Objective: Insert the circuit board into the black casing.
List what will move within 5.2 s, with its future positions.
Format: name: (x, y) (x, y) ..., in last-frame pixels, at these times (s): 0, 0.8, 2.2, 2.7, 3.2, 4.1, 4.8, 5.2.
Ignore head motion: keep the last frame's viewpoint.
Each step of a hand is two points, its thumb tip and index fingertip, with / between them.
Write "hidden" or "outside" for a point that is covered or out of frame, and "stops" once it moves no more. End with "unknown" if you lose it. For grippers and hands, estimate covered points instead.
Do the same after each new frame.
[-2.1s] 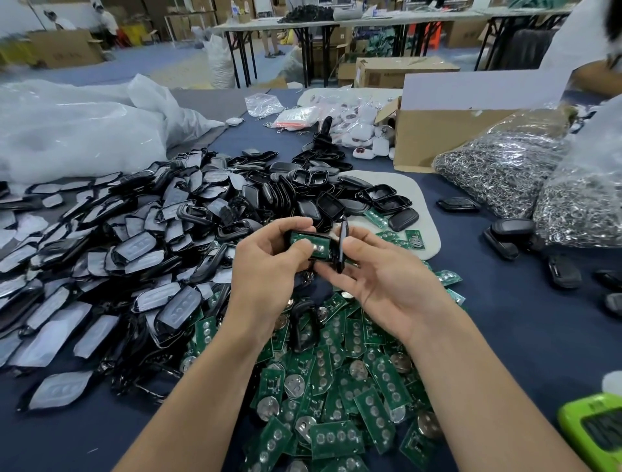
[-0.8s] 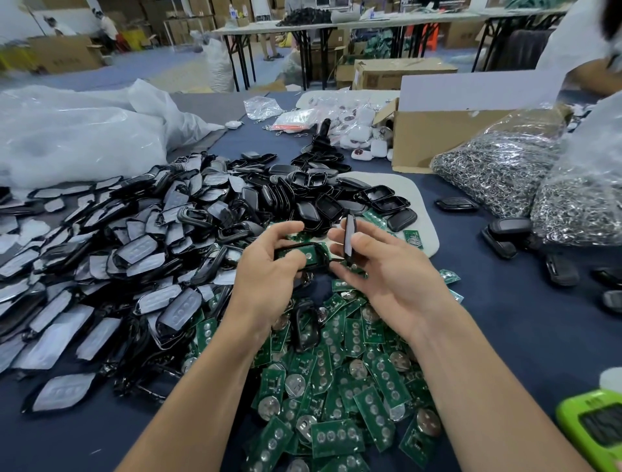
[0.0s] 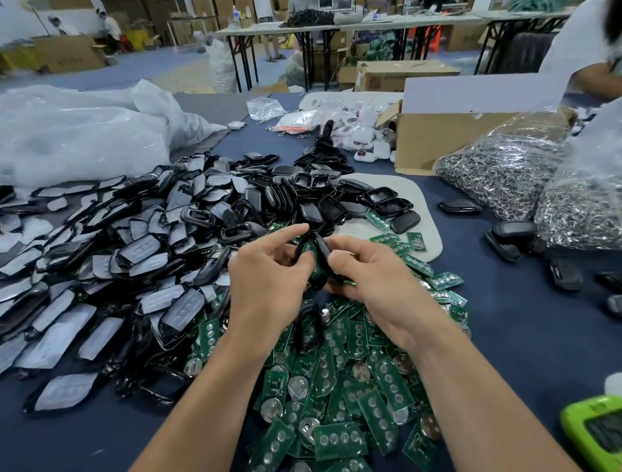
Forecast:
black casing with circuit board: (307, 259) (326, 260) (329, 250) (327, 254) (324, 256) (319, 246) stops
black cover with button pad: (325, 256) (332, 257) (330, 245) (328, 250) (324, 253) (320, 242) stops
left hand: (313, 250)/(312, 219) (331, 268)/(324, 239) (319, 247)/(324, 227) (321, 244)/(326, 232) (325, 254)/(333, 242) (330, 247)/(334, 230) (308, 231)/(322, 224) (302, 229)/(313, 220)
right hand: (329, 257)/(314, 246) (334, 282)/(319, 247) (341, 260)/(338, 239) (335, 261)/(330, 240) (330, 263)/(322, 243) (321, 264)/(318, 244) (327, 263)/(326, 237) (327, 260)/(324, 234)

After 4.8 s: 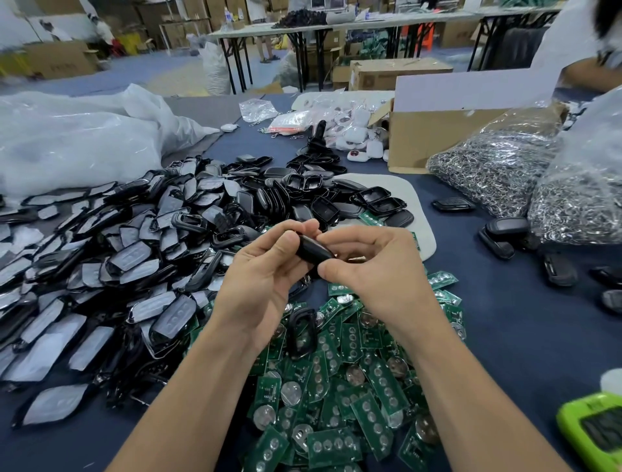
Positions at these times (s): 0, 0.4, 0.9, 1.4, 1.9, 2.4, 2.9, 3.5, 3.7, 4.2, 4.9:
black cover with button pad: (314, 248) (313, 245) (308, 243) (320, 238) (317, 249) (314, 250) (321, 247) (307, 251) (305, 253) (312, 254) (304, 257)
left hand: (296, 235)/(310, 228) (290, 233)/(301, 223) (283, 230)/(296, 223) (324, 237)/(331, 226) (314, 239)/(323, 234) (313, 241)/(324, 235) (329, 257)/(326, 225) (332, 256)/(330, 231) (324, 256)/(325, 237) (332, 263)/(327, 233) (325, 262)/(320, 258)
right hand: (318, 266)/(315, 241) (317, 263)/(313, 237) (307, 259)/(311, 232) (314, 260)/(311, 253) (303, 276)/(298, 270) (309, 271)/(303, 257) (311, 273)/(305, 249) (328, 264)/(330, 247) (324, 265)/(328, 249) (330, 268)/(327, 252) (318, 270)/(324, 257)

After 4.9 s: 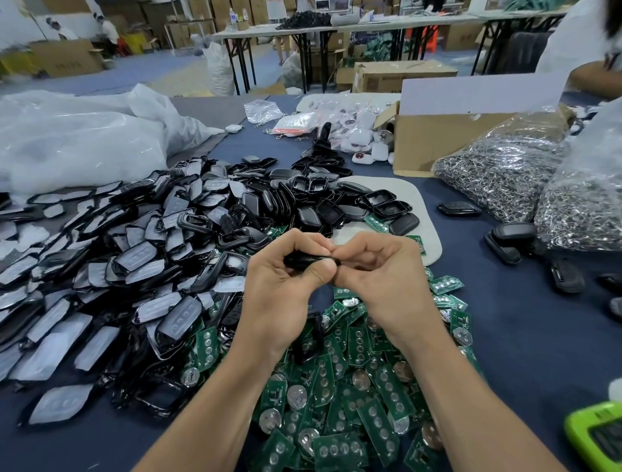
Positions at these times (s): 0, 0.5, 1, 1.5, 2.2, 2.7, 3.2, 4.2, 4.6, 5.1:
black casing with circuit board: (311, 262) (325, 260) (331, 271) (482, 204) (491, 220) stops
black cover with button pad: (311, 260) (324, 257) (330, 270) hidden hidden hidden hidden hidden hidden hidden
green circuit board: hidden hidden hidden hidden (374, 245) (371, 256) (361, 246) (349, 242) (356, 234) (367, 245)
black key fob casing: hidden hidden hidden hidden hidden (326, 217) (325, 260) (335, 246) (344, 255) (334, 252)
left hand: (332, 265)/(328, 261) (338, 273)/(333, 232) (360, 283)/(347, 249) (318, 245)/(306, 207) (289, 246)/(296, 191) (302, 208)/(322, 198) (315, 247)/(323, 239) (321, 246)/(317, 236) (332, 258)/(332, 233) (323, 257)/(327, 227)
right hand: (325, 273)/(331, 260) (340, 272)/(340, 253) (346, 287)/(331, 277) (375, 229)/(388, 206) (365, 253)/(357, 236) (365, 237)/(361, 246) (367, 227)/(366, 239) (351, 246)/(354, 240) (361, 241)/(365, 236) (376, 241)/(378, 219)

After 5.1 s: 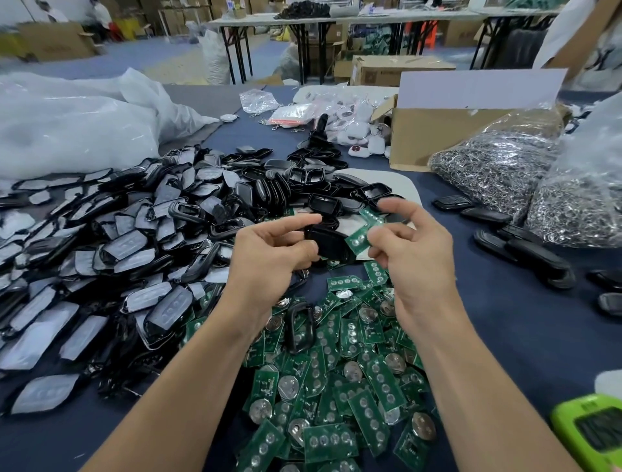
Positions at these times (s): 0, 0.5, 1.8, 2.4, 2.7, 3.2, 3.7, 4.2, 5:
green circuit board: (362, 237) (327, 261) (337, 240) (331, 248) (330, 243) (192, 184) (127, 199) hidden hidden
black key fob casing: (328, 243) (311, 256) (336, 233) (330, 240) (331, 236) (198, 191) (136, 207) (106, 210) (236, 216)
black cover with button pad: hidden hidden hidden hidden hidden hidden hidden (174, 213) (297, 248)
left hand: (317, 249)/(321, 218) (317, 238)/(316, 231) (332, 247)/(329, 228) (330, 247)/(333, 232) (323, 246)/(328, 231) (211, 200)/(208, 198) (145, 207)/(132, 200) (112, 213)/(101, 206) (238, 222)/(243, 196)
right hand: (371, 234)/(373, 211) (332, 254)/(328, 248) (344, 231)/(348, 223) (336, 235)/(344, 229) (338, 235)/(333, 239) (311, 258)/(300, 241) (229, 258)/(225, 250) (173, 229)/(191, 240) (308, 260)/(306, 262)

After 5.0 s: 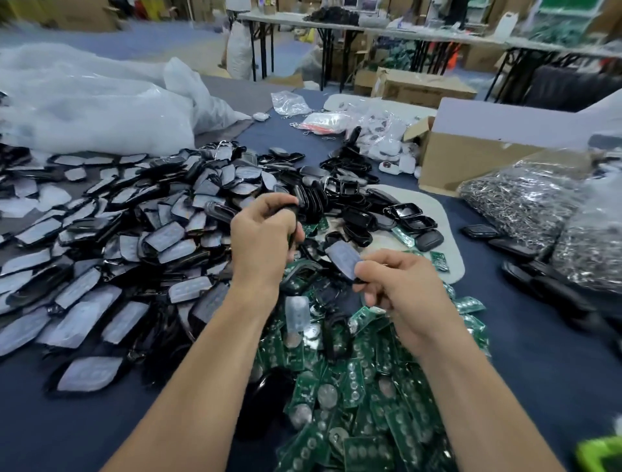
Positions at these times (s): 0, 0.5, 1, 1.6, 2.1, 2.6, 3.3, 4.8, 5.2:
green circuit board: hidden (347, 270) hidden hidden hidden (328, 250) hidden hidden hidden
black key fob casing: (289, 222) (350, 270) (339, 249) (324, 248) (326, 250) (330, 248) (352, 252) (362, 264) (359, 262)
black cover with button pad: (345, 260) (371, 266) (364, 244) (363, 250) (360, 267) (371, 245) (360, 251) (366, 264) (361, 259)
left hand: (290, 228)/(298, 203) (380, 276)/(384, 255) (352, 249)/(356, 254) (347, 263)/(338, 268) (349, 265)/(330, 277) (327, 236)/(353, 232) (348, 265)/(358, 228) (352, 250)/(365, 241) (346, 248)/(358, 238)
right hand: (352, 273)/(354, 276) (372, 270)/(377, 272) (374, 251)/(376, 238) (385, 257)/(388, 216) (360, 281)/(351, 247) (368, 259)/(361, 243) (354, 271)/(359, 249) (360, 276)/(357, 244) (366, 260)/(361, 243)

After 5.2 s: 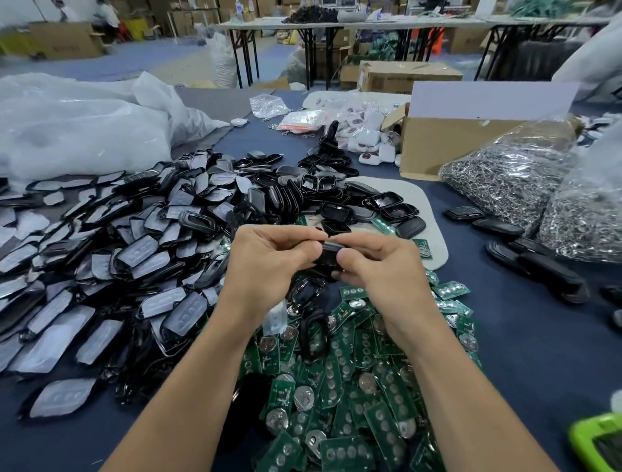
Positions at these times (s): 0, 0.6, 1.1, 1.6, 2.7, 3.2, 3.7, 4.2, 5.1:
black key fob casing: (329, 257) (326, 250) (336, 246) (335, 252) (325, 243) (320, 255) (541, 217) (529, 239) (529, 239)
black cover with button pad: (330, 254) (327, 247) (336, 243) (335, 250) (326, 242) (321, 253) hidden hidden hidden
black key fob casing: hidden hidden hidden hidden hidden hidden (317, 240) (327, 247) (305, 234)
left hand: (316, 245)/(324, 233) (316, 243)/(326, 219) (324, 238)/(331, 225) (322, 245)/(335, 233) (331, 230)/(342, 232) (308, 223)/(337, 241) (265, 212)/(285, 212) (274, 218)/(284, 204) (287, 213)/(296, 207)
right hand: (338, 255)/(329, 237) (336, 246)/(326, 236) (344, 244)/(340, 227) (344, 254)/(336, 232) (331, 249)/(321, 249) (327, 265)/(317, 265) (357, 251)/(351, 229) (325, 256)/(321, 251) (343, 258)/(346, 233)

